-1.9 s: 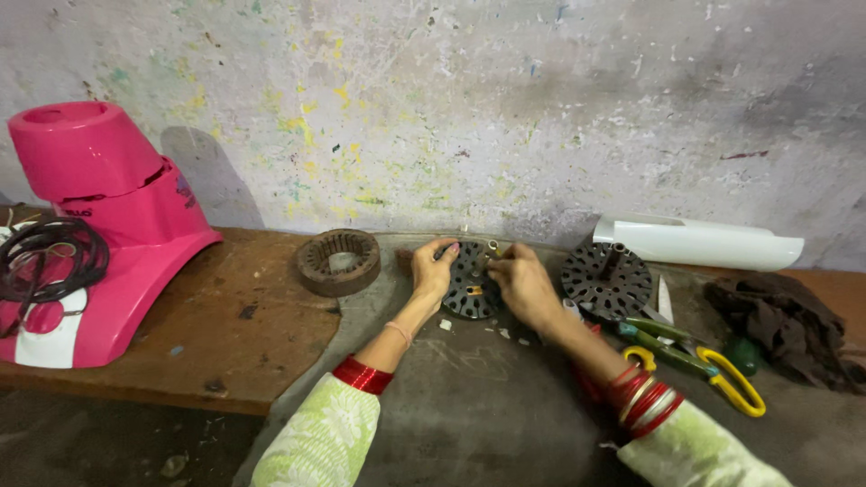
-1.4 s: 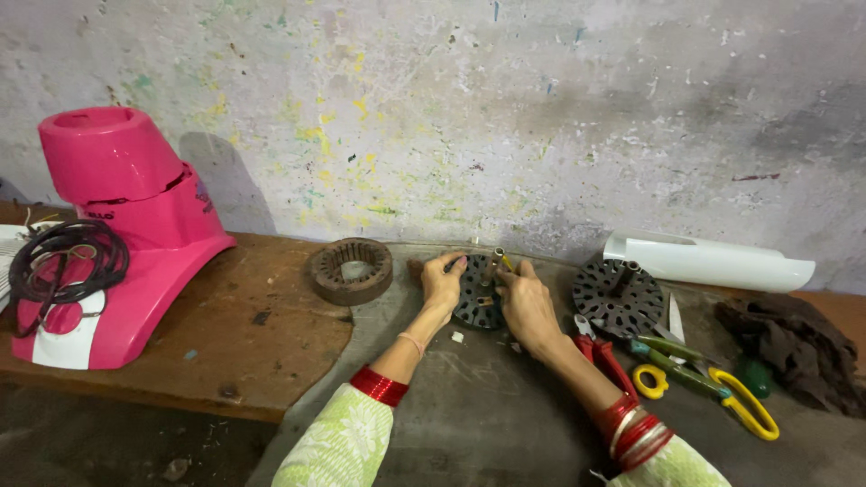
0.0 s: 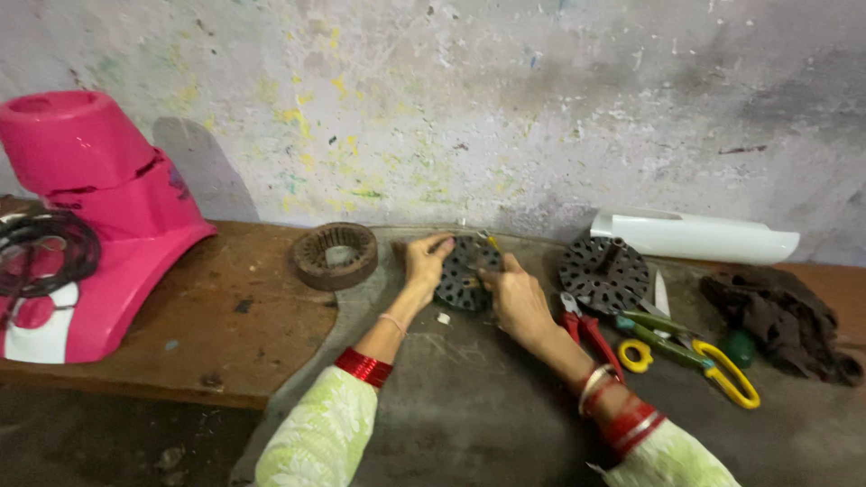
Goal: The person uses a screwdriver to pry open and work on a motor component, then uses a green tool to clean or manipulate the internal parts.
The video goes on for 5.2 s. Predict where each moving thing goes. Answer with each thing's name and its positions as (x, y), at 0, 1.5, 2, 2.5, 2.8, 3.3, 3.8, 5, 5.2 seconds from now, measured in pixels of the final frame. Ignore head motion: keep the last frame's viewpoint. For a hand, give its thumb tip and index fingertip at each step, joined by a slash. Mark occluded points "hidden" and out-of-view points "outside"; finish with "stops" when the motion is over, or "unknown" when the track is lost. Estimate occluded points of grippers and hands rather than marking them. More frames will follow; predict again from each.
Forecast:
small green abrasive piece: hidden (476, 261) (478, 268) (477, 267) (481, 267) (484, 265) (487, 267) (477, 242) (473, 252)
left hand: (453, 242)/(452, 234) (449, 228)/(460, 243) (455, 230)/(459, 238) (459, 236)/(461, 238) (460, 235)/(461, 236) (462, 235)/(463, 235) (473, 256)/(465, 238) (454, 239)/(461, 234) (452, 238)/(459, 236)
right hand: (498, 291)/(484, 278) (494, 257)/(488, 249) (498, 267)/(487, 257) (496, 268)/(487, 259) (498, 259)/(489, 254) (498, 265)/(490, 257) (494, 266)/(498, 260) (490, 263)/(486, 242) (488, 271)/(489, 256)

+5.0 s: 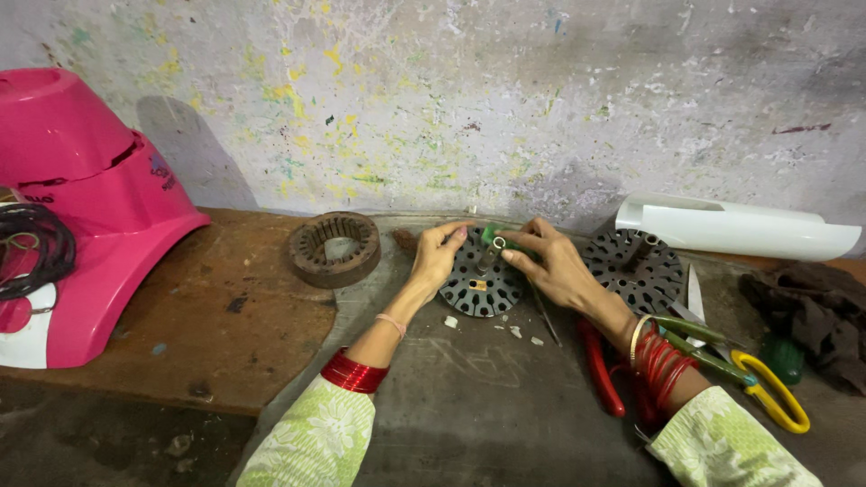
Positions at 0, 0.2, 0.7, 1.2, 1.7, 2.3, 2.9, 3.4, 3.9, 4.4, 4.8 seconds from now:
small green abrasive piece: (491, 235) (486, 247) (489, 254) (495, 265) (526, 234) (520, 245) (501, 266) (508, 260) (502, 268) (506, 255) (505, 276)
left hand: (466, 231)/(474, 225) (463, 229)/(472, 226) (464, 231)/(468, 227) (471, 236)/(473, 229) (490, 239)/(474, 226) (503, 261)/(488, 243) (497, 239)/(480, 244) (493, 244)/(482, 245) (488, 240)/(473, 251) (487, 246)/(480, 246) (491, 246)/(482, 239)
right hand: (506, 260)/(502, 235) (503, 268)/(505, 251) (505, 269)/(502, 253) (513, 270)/(503, 253) (533, 246)/(536, 233) (529, 245)/(537, 242) (500, 267)/(515, 264) (506, 256)/(523, 251) (504, 265)/(516, 260) (507, 256)/(521, 249) (501, 275)/(499, 267)

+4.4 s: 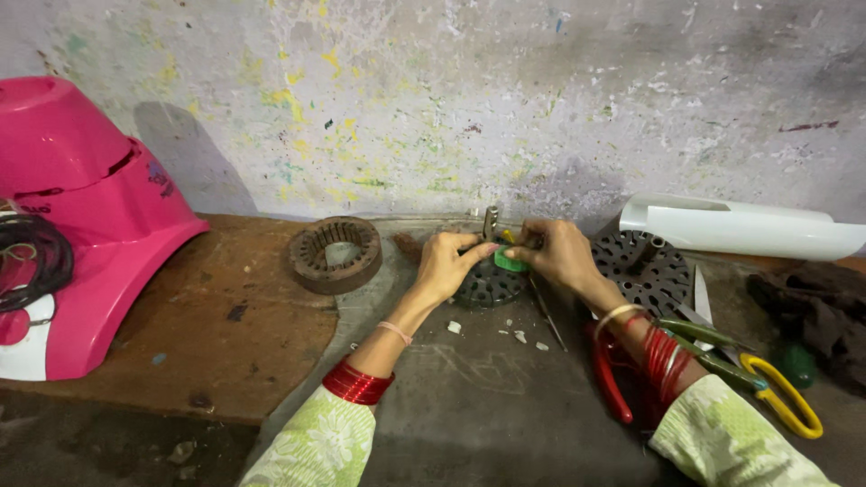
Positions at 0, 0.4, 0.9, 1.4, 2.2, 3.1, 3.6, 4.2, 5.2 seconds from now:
small green abrasive piece: (510, 260) (509, 281) (508, 281) (515, 261) stops
left hand: (490, 251)/(483, 250) (495, 251)/(485, 244) (497, 251)/(489, 245) (495, 251)/(489, 248) (496, 251)/(489, 247) (495, 249)/(487, 249) (497, 247)/(492, 247) (517, 239)/(518, 235) (489, 217)/(492, 216)
right hand: (511, 260)/(525, 253) (505, 280)/(504, 272) (509, 276)/(504, 268) (520, 261)/(520, 251) stops

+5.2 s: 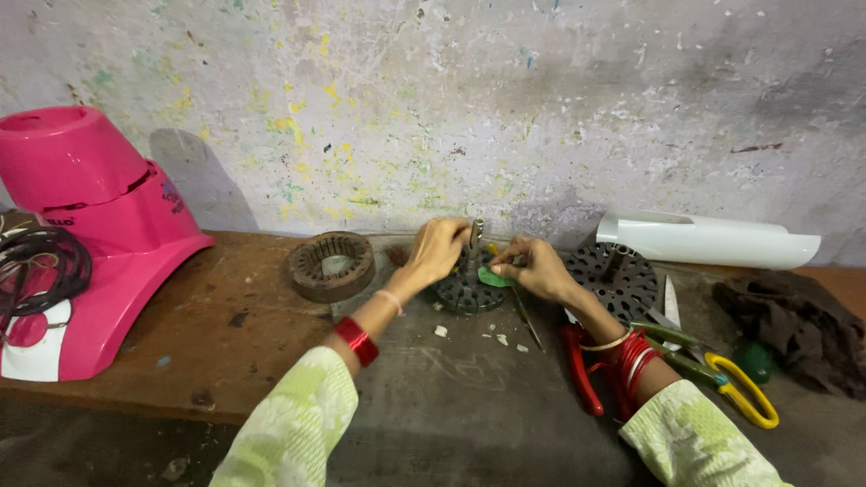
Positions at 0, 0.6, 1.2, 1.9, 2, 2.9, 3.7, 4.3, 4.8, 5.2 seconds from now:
left hand: (469, 232)/(471, 231) (461, 239)/(462, 246) (379, 209)/(388, 203) (476, 264)/(470, 260) stops

